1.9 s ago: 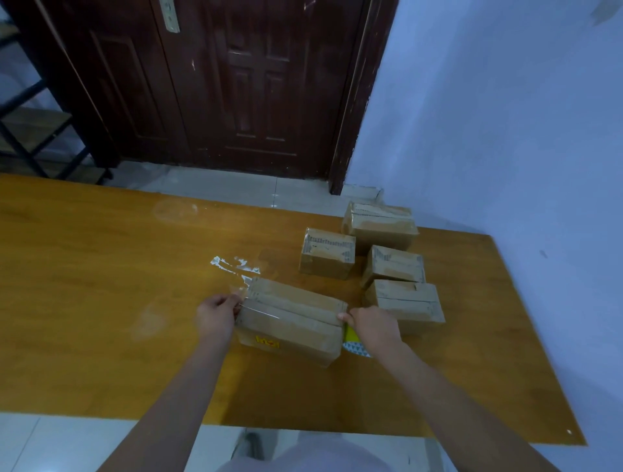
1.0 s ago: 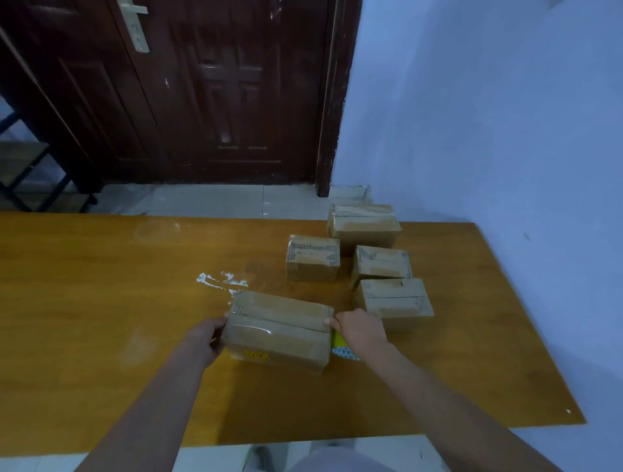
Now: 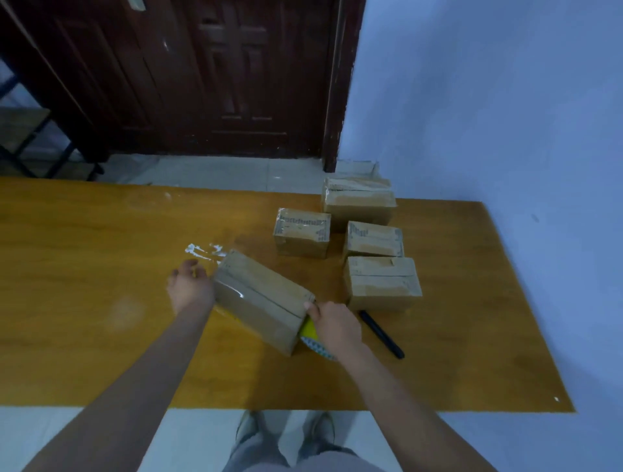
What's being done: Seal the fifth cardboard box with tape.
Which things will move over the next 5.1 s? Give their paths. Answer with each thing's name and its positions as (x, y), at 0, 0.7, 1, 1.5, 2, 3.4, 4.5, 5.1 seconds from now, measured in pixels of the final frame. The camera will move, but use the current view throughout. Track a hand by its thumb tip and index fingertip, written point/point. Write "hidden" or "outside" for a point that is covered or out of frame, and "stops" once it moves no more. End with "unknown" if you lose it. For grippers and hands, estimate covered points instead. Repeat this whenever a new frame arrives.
long cardboard box with yellow print: (262, 300) (264, 300) (248, 290) (250, 289) (255, 293) stops
yellow tape roll: (314, 339) (304, 352) (305, 355) (304, 361) (304, 362) (308, 362) (308, 362) (311, 367)
black utility knife: (382, 334) (382, 334) (382, 334) (382, 334) (382, 334) (359, 345) (332, 323) (361, 349)
left hand: (197, 268)/(195, 265) (255, 282)/(239, 255) (291, 300)/(270, 278) (299, 310)/(271, 277) (301, 309)/(283, 320) (309, 343)/(282, 311) (308, 346)/(282, 307) (305, 341)/(282, 311)
right hand: (306, 299)/(319, 327) (298, 337)/(298, 348) (301, 340)/(299, 355) (300, 344)/(313, 365) (299, 341)/(305, 352) (353, 340)/(349, 328) (350, 336)/(337, 330) (300, 340)/(292, 341)

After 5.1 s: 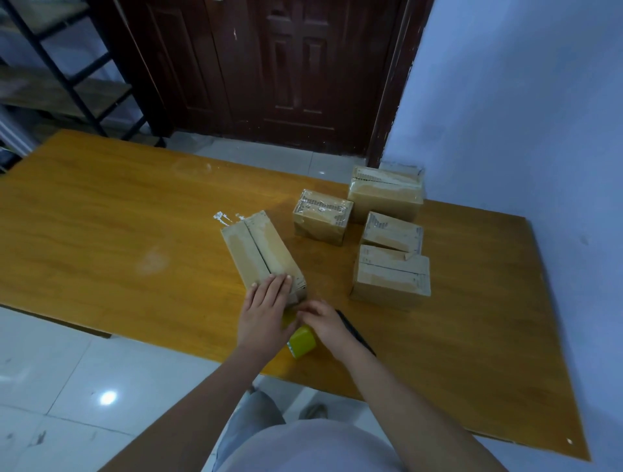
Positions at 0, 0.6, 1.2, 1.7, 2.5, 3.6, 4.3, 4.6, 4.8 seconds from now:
long cardboard box with yellow print: (262, 258) (262, 256) (262, 260) (262, 258) (249, 300) (259, 302) stops
yellow tape roll: (302, 340) (300, 338) (305, 336) (306, 337) (349, 310) (321, 235) (305, 288) (300, 302) (303, 310)
left hand: (300, 314)/(285, 283) (290, 299)/(286, 280) (287, 288)/(289, 278) (287, 296)/(286, 281) (327, 263)/(310, 271) (315, 216)/(320, 224) (302, 219)/(294, 234) (299, 240)/(293, 257) (303, 242)/(297, 258)
right hand: (296, 312)/(289, 312) (304, 321)/(301, 321) (311, 320)/(307, 319) (313, 322)/(311, 322) (344, 284)/(341, 288) (317, 218)/(320, 231) (293, 271)/(305, 294) (291, 290)/(297, 308) (296, 296)/(302, 314)

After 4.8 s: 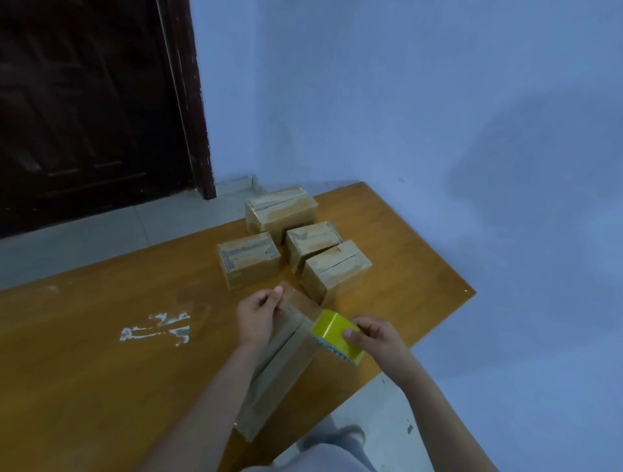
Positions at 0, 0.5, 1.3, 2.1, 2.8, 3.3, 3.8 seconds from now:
yellow tape roll: (339, 338) (346, 341) (348, 341) (354, 354) (352, 354) (350, 355) (348, 357)

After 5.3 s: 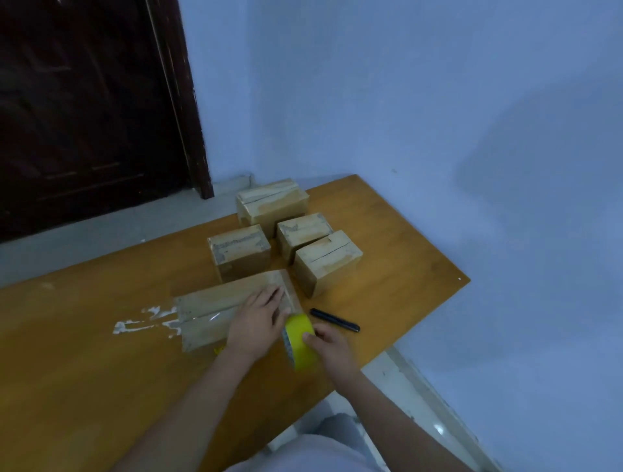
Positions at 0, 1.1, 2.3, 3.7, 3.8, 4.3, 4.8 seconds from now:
yellow tape roll: (300, 341) (299, 355) stops
black utility knife: (335, 320) (335, 320) (304, 328) hidden hidden (319, 314) (319, 314)
left hand: (289, 305)/(280, 286) (299, 343)/(281, 282) (301, 342)/(280, 282) (302, 315)/(280, 279) (301, 312)/(280, 279) (293, 312)/(281, 279) (286, 339)/(275, 307)
right hand: (301, 335)/(297, 339) (316, 319)/(317, 325) (315, 335)/(322, 338) (297, 344)/(300, 340) (298, 346)/(302, 343) stops

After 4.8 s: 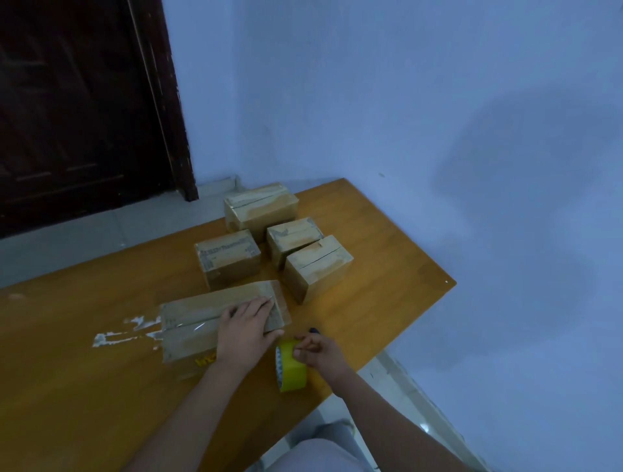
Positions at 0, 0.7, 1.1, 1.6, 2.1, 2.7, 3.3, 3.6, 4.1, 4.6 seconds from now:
long cardboard box with yellow print: (219, 324) (203, 333) (204, 330) (207, 332) (205, 331) (205, 332) (205, 332) (210, 329) (205, 334) (203, 335)
left hand: (279, 346)/(266, 314) (273, 303)/(258, 284) (273, 307)/(260, 292) (270, 299)/(261, 290) (268, 294)/(264, 297) (275, 292)/(268, 298) (282, 294)/(269, 304) (283, 289)/(278, 297) (270, 370)/(282, 348) (269, 353)/(265, 348)
right hand: (290, 353)/(296, 353) (290, 340)/(296, 342) stops

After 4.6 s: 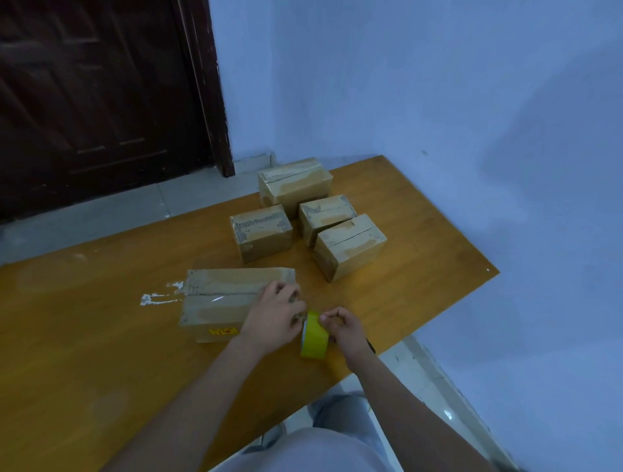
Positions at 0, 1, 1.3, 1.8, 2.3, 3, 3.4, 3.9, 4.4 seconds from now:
long cardboard box with yellow print: (236, 303) (221, 314) (225, 315) (216, 317) stops
yellow tape roll: (314, 336) (314, 335) (312, 329) (298, 283) (300, 194) outside outside (308, 161) (282, 305)
left hand: (297, 325)/(293, 320) (242, 326)/(249, 336) (265, 299)/(217, 274) (267, 267)/(260, 247) (294, 126)/(273, 158) outside outside outside/(245, 19) (227, 224)/(226, 227)
right hand: (319, 317)/(323, 322) (319, 316)/(324, 320) (312, 315)/(317, 317) (291, 263)/(292, 262) (279, 138)/(279, 131) outside outside (293, 123)/(325, 167) (269, 284)/(293, 304)

